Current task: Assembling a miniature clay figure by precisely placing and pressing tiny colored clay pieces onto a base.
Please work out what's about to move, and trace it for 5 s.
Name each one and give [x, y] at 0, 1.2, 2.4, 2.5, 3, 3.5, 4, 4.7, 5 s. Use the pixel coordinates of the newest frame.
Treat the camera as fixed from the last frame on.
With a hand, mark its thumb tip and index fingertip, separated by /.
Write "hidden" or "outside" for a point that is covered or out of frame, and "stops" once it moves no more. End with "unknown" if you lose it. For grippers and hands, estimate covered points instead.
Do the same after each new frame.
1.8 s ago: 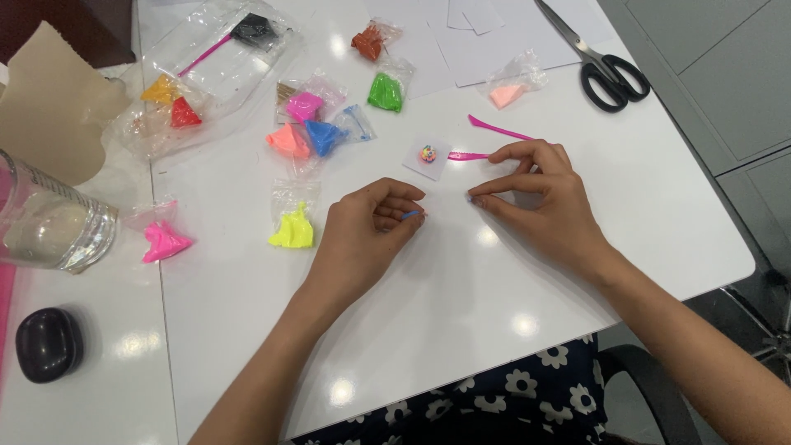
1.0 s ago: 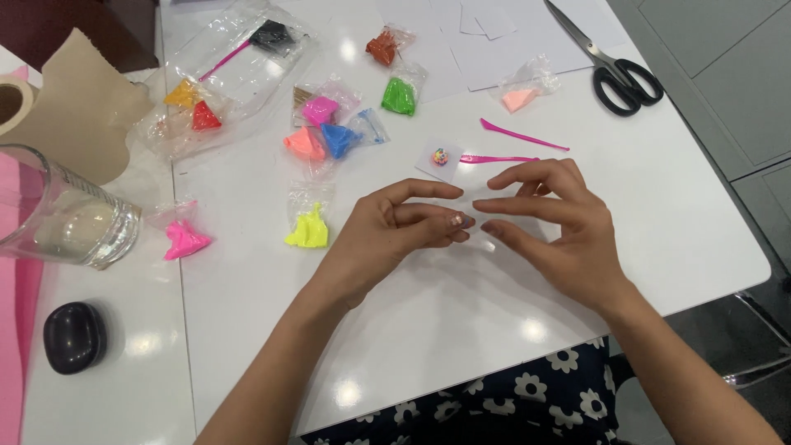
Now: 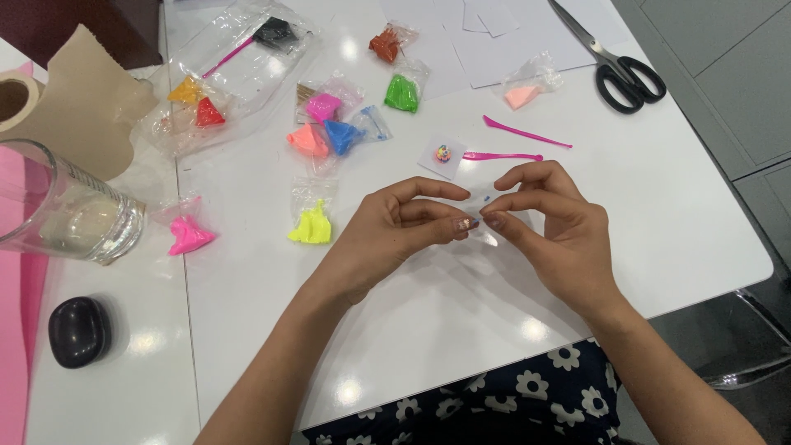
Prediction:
small blue clay lump: [473, 224] hidden [448, 229] [447, 229] [446, 228] [446, 226] [445, 225] [447, 226] [461, 226]
tiny blue clay ball: hidden hidden [386, 270] [388, 268] [387, 273] [446, 226] [487, 194] stops
left hand: [465, 226]/[468, 199] [450, 231]/[456, 223] [456, 232]/[452, 225] [453, 232]/[453, 225] [457, 233]/[451, 226] [459, 231]/[457, 216] [448, 238]/[448, 213] [449, 238]/[447, 215] [466, 233]/[466, 208]
right hand: [489, 217]/[488, 211] [421, 307]/[395, 262] [447, 266]/[399, 261] [454, 253]/[401, 256] [398, 261]/[396, 261] [446, 226]/[445, 222] [493, 188]/[495, 182] [513, 172]/[493, 188] [490, 204]/[478, 195]

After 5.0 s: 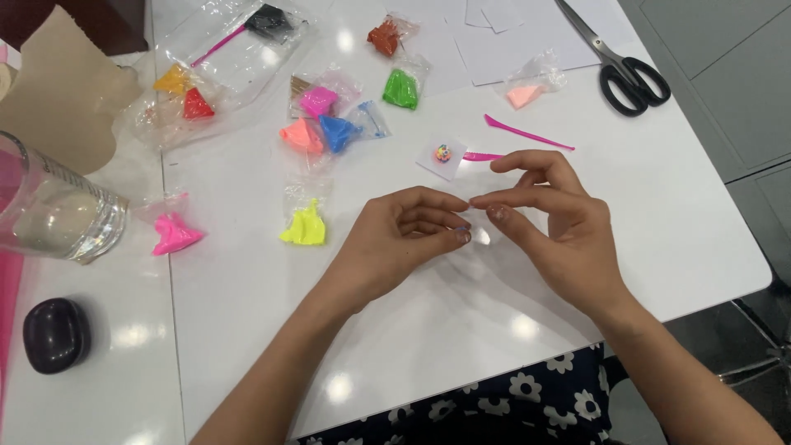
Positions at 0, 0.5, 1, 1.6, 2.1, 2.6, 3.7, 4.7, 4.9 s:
small blue clay lump: [461, 230] [494, 260] [496, 275] hidden hidden hidden hidden hidden hidden
left hand: [466, 238]/[467, 212] [488, 269]/[496, 232] [490, 280]/[495, 249] [486, 275]/[497, 244] [448, 252]/[446, 249] [453, 247]/[456, 235] [444, 255]/[442, 249] [449, 254]/[452, 233] [444, 261]/[445, 232]
right hand: [492, 208]/[480, 199] [504, 261]/[502, 249] [498, 276]/[494, 265] [526, 235]/[524, 242] [395, 260]/[390, 264] [414, 347]/[372, 288] [401, 303]/[379, 272] [543, 198]/[498, 192] [541, 185]/[500, 184]

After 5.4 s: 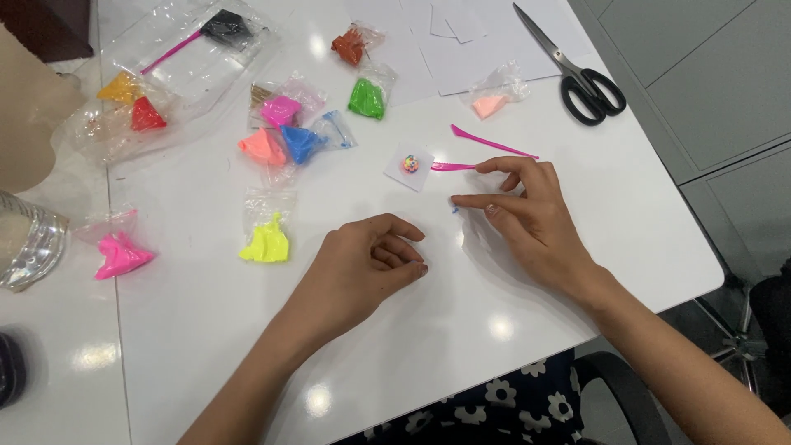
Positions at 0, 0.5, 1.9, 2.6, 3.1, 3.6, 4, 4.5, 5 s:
small blue clay lump: hidden hidden hidden [455, 251] [453, 257] [415, 241] [402, 242] [387, 243] [387, 243]
left hand: [419, 274]/[417, 246] [418, 276]/[416, 246] [416, 279]/[416, 249] [444, 254]/[446, 225] [446, 258]/[447, 228] [438, 253]/[438, 226] [388, 249]/[403, 243] [388, 250]/[397, 244] [386, 249]/[402, 235]
right hand: [492, 203]/[460, 202] [461, 218]/[457, 206] [467, 205]/[467, 202] [466, 244]/[458, 235] [460, 252]/[461, 249] [429, 262]/[425, 250] [357, 259]/[351, 272] [356, 309]/[344, 271] [381, 292]/[363, 268]

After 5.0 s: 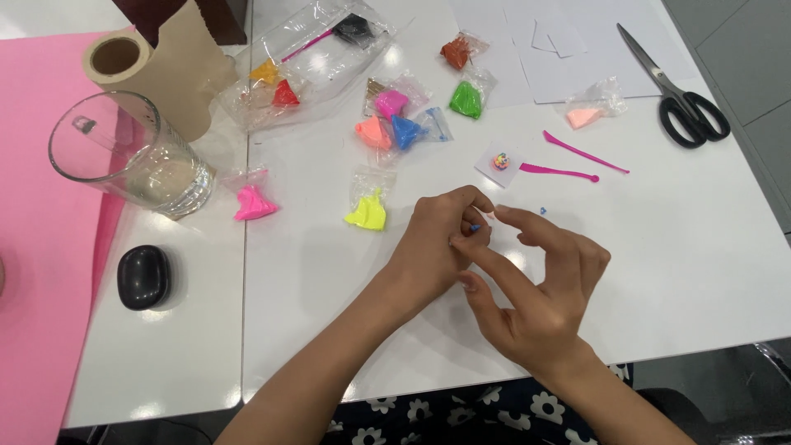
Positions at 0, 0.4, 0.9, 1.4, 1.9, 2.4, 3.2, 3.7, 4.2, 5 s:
tiny blue clay ball: hidden hidden [450, 246] [451, 251] hidden hidden hidden hidden hidden [540, 211]
left hand: [473, 232]/[489, 222] [476, 231]/[488, 222] [475, 230]/[489, 220] [474, 232]/[489, 218] [473, 234]/[487, 220] [474, 232]/[488, 223] [488, 219]/[495, 212] [511, 221]/[544, 201] [508, 219]/[523, 196] [502, 223]/[517, 204]
right hand: [479, 260]/[462, 239] [456, 278]/[445, 252] [480, 261]/[464, 246] [481, 260]/[464, 251] [460, 258]/[451, 238] [466, 263]/[453, 245] [603, 223]/[582, 204] [601, 228]/[597, 204] [579, 205]/[561, 194] [563, 208]/[548, 201]

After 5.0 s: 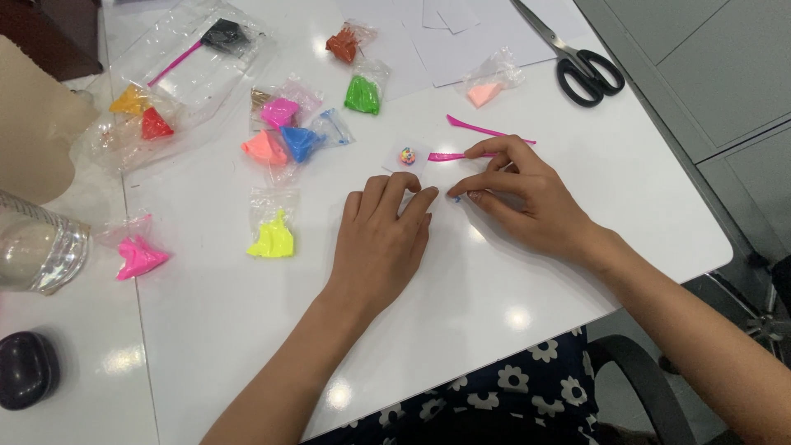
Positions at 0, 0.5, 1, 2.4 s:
left hand: [420, 218]/[431, 195] [421, 219]/[431, 195] [421, 217]/[430, 195] [338, 177]/[356, 152]
right hand: [473, 192]/[458, 188] [473, 192]/[458, 189] [470, 194]/[462, 187] [458, 206]/[456, 198]

